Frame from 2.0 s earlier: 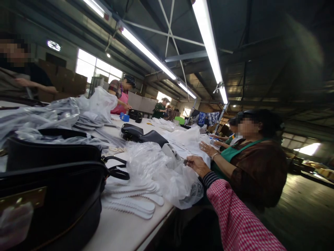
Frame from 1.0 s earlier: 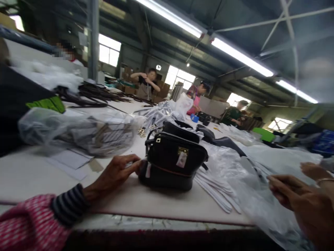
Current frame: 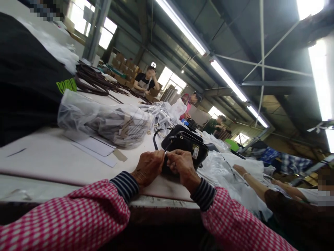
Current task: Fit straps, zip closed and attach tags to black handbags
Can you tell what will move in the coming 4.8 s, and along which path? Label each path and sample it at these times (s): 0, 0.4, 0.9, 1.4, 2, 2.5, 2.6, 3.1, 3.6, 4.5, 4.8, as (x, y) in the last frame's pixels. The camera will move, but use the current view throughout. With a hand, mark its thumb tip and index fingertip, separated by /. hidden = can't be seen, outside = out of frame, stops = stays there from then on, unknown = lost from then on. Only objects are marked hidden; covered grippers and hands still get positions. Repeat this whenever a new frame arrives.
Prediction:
right hand: (167, 152)/(169, 158) (166, 152)/(168, 157) (167, 153)/(171, 164) (168, 155)/(168, 159) (164, 157)/(166, 158) (164, 155)/(164, 156) (164, 155)/(162, 157) (173, 156)/(168, 153) (168, 161)/(167, 165) unknown

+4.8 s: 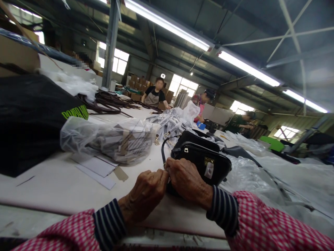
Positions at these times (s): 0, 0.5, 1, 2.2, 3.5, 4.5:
stack of small white sleeves: hidden hidden hidden (155, 175) (146, 209) (144, 201)
left hand: (157, 178)/(165, 186) (167, 170)/(164, 183) (167, 172)/(162, 181) (170, 171)/(167, 180) (142, 173)/(164, 186) (147, 169)/(156, 182)
right hand: (171, 170)/(170, 173) (168, 172)/(170, 175) (179, 182)/(171, 175) (186, 212)/(193, 224) (157, 208)/(157, 208) (156, 197)/(159, 211)

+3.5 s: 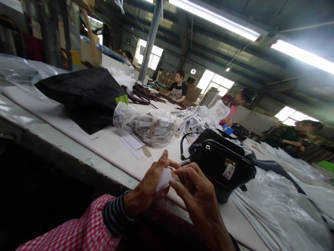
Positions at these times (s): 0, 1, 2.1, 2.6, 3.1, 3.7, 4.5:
stack of small white sleeves: (164, 179) (164, 173) (162, 174) (163, 173) (161, 166) (157, 149) (186, 157)
small white protective sleeve: hidden hidden hidden hidden (166, 176) (172, 167) (203, 159)
left hand: (165, 152)/(180, 169) (170, 149)/(174, 163) (175, 150)/(170, 167) (174, 152)/(170, 166) (169, 142)/(168, 157) (170, 140)/(162, 157) (209, 160)/(199, 160)
right hand: (173, 180)/(173, 180) (173, 174)/(174, 184) (174, 169)/(169, 171) (171, 173)/(165, 174) (173, 169)/(172, 173) (177, 168)/(174, 168) (212, 160)/(205, 163)

